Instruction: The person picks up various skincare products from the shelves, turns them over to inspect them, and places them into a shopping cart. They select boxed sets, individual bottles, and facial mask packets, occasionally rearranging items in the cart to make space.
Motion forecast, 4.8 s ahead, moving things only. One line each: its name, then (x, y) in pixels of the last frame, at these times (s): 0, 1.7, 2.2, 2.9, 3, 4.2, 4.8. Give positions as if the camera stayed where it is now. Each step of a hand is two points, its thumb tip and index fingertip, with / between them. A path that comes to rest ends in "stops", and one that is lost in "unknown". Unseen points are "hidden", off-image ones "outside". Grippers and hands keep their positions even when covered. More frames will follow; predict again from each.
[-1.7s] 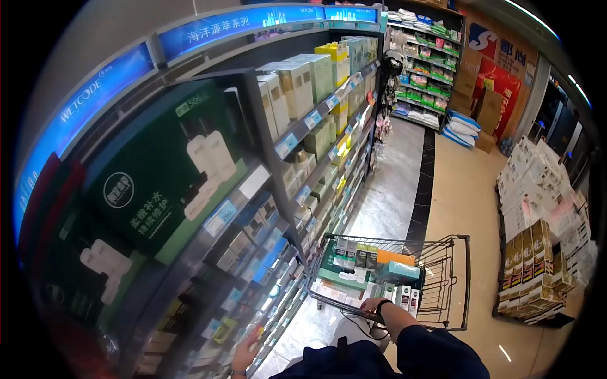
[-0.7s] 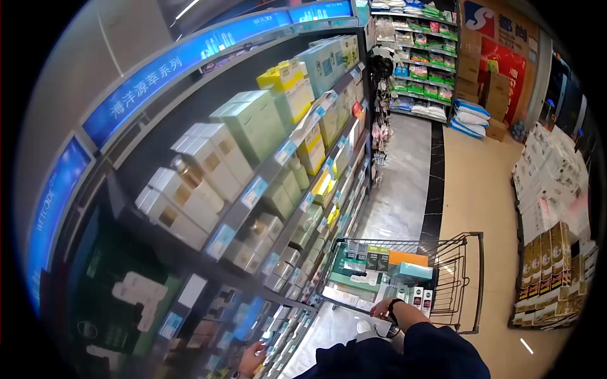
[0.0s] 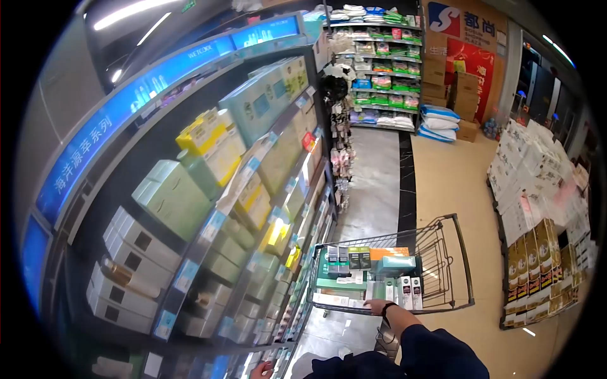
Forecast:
wire shopping cart: (391, 273) (420, 219) (404, 198) (394, 207) (391, 209) (399, 201) (399, 201)
pair of pale green boxes: (175, 202) (175, 202) (175, 202) (175, 202) (175, 202) (174, 204) (248, 185)

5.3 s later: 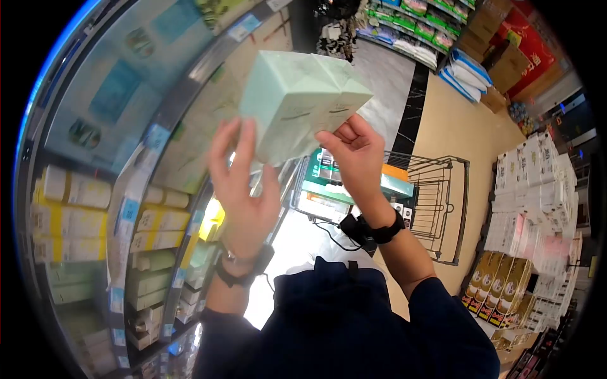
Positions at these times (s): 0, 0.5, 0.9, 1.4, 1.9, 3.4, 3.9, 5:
pair of pale green boxes: (302, 106) (364, 158) (351, 199) (330, 194) (321, 191) (310, 183) stops
pair of yellow and white boxes: (71, 234) (71, 234) (71, 234) (71, 234) (71, 234) (71, 234) (69, 227) (108, 235)
left hand: (261, 165)/(251, 118) (353, 168)/(349, 147) (344, 210)/(337, 190) (327, 203)/(318, 188) (320, 194)/(312, 174) (114, 310)/(96, 304) (97, 279)/(68, 274) (119, 273)/(88, 276)
right hand: (317, 133)/(324, 103) (371, 161)/(370, 162) (360, 201)/(358, 202) (339, 203)/(336, 199) (328, 197)/(326, 195) (144, 239)/(134, 234) (96, 247)/(73, 214) (104, 241)/(92, 230)

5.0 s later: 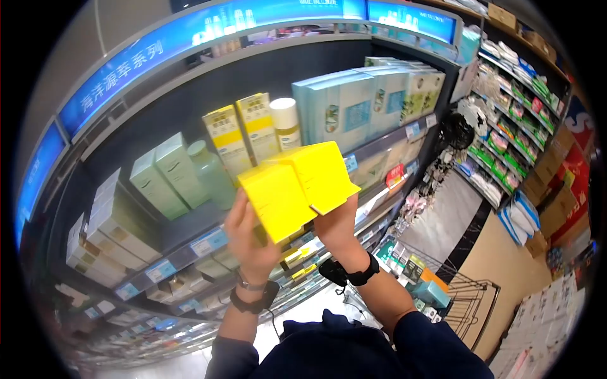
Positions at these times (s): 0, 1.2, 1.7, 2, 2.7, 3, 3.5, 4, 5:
pair of yellow and white boxes: (298, 189) (420, 271) (394, 286) (390, 285) stops
left hand: (279, 221)/(252, 197) (412, 281)/(412, 262) (390, 294)/(389, 279) (385, 298)/(388, 285) (368, 292)/(373, 283) (320, 295)/(328, 290) (286, 304)/(295, 297) (278, 304)/(287, 300) (328, 219)/(314, 202)
right hand: (305, 190)/(308, 175) (419, 279)/(419, 279) (393, 294)/(393, 295) (391, 292)/(391, 293) (392, 297)/(395, 297) (369, 296)/(366, 289) (308, 361)/(297, 349) outside (356, 195)/(355, 181)

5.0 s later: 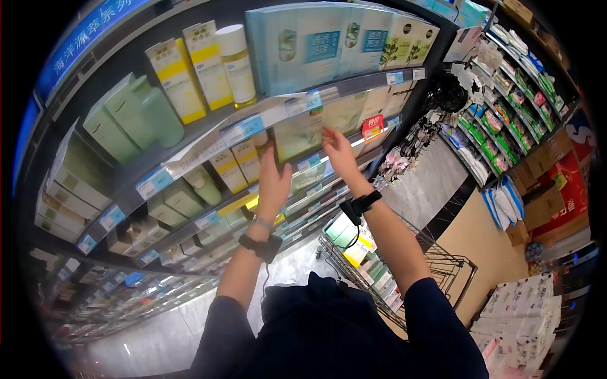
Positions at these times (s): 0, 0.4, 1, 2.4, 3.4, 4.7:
green leaf-print mask pack: (299, 135) (298, 135) (305, 135) (401, 232) (371, 271) (403, 265)
left hand: (288, 163)/(274, 144) (289, 156)/(275, 142) (289, 156)/(275, 139) (382, 240)/(377, 230) (326, 264)/(325, 256) (323, 211)/(316, 190)
right hand: (324, 140)/(325, 125) (319, 140)/(320, 125) (328, 123)/(323, 110) (413, 242)/(409, 236) (377, 279)/(380, 282) (376, 141)/(369, 128)

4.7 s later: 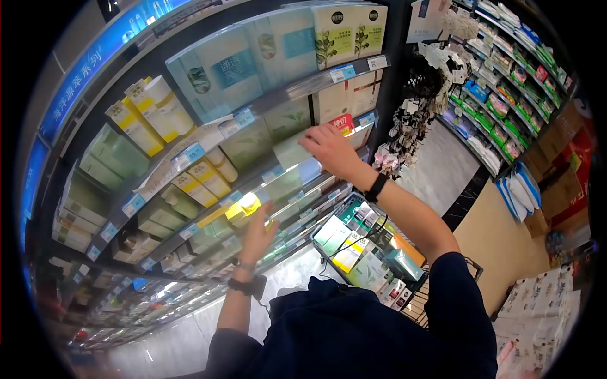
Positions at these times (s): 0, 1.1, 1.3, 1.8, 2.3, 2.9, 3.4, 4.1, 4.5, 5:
wire shopping cart: (394, 265) (394, 265) (394, 265) (394, 265) (394, 265) (398, 259) (398, 254) (403, 254) (411, 254) (425, 260)
green leaf-print mask pack: (296, 152) (381, 257) (381, 267) (384, 262) stops
left hand: (279, 220)/(271, 200) (345, 262)/(345, 251) (339, 269)/(339, 259) (308, 272)/(307, 265) (288, 282)/(287, 276) (264, 284)/(262, 277) (261, 290)/(259, 283) (262, 269)/(261, 262) (262, 255)/(260, 246) (247, 212)/(249, 205)
right hand: (315, 147)/(302, 135) (383, 267)/(384, 265) (384, 274)/(385, 275) (365, 271)/(363, 277) (357, 266)/(352, 274) (352, 267)/(351, 276) (338, 267)/(339, 267) (356, 263)/(354, 259) (360, 260)/(363, 258) (355, 239)/(356, 237)

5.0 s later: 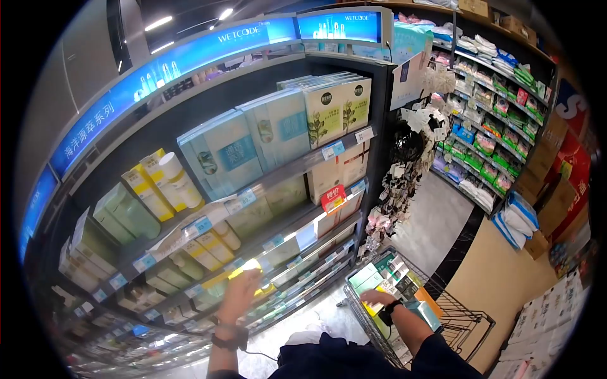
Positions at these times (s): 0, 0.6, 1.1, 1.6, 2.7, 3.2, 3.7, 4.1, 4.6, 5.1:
light blue mask box: (223, 156) (223, 156) (226, 159) (248, 185) (294, 281) (323, 313) (361, 293) (412, 296) stops
light blue mask box: (280, 128) (280, 128) (281, 124) (280, 128) (319, 251) (327, 299) (365, 291) (416, 294) stops
left hand: (257, 279)/(258, 272) (227, 194)/(223, 176) (202, 159)/(193, 141) (228, 195)/(225, 177) (303, 263)/(281, 242) (329, 294)/(322, 284) (347, 296)/(341, 275) (329, 309)/(326, 293) (310, 320)/(307, 306) (320, 324)/(320, 313)
right hand: (358, 298)/(359, 296) (310, 136)/(301, 129) (284, 103)/(272, 89) (286, 110)/(276, 94) (334, 272)/(348, 234) (349, 298)/(351, 291) (388, 290)/(383, 290) (426, 292)/(423, 295) (420, 290)/(421, 297) (424, 292)/(436, 287)

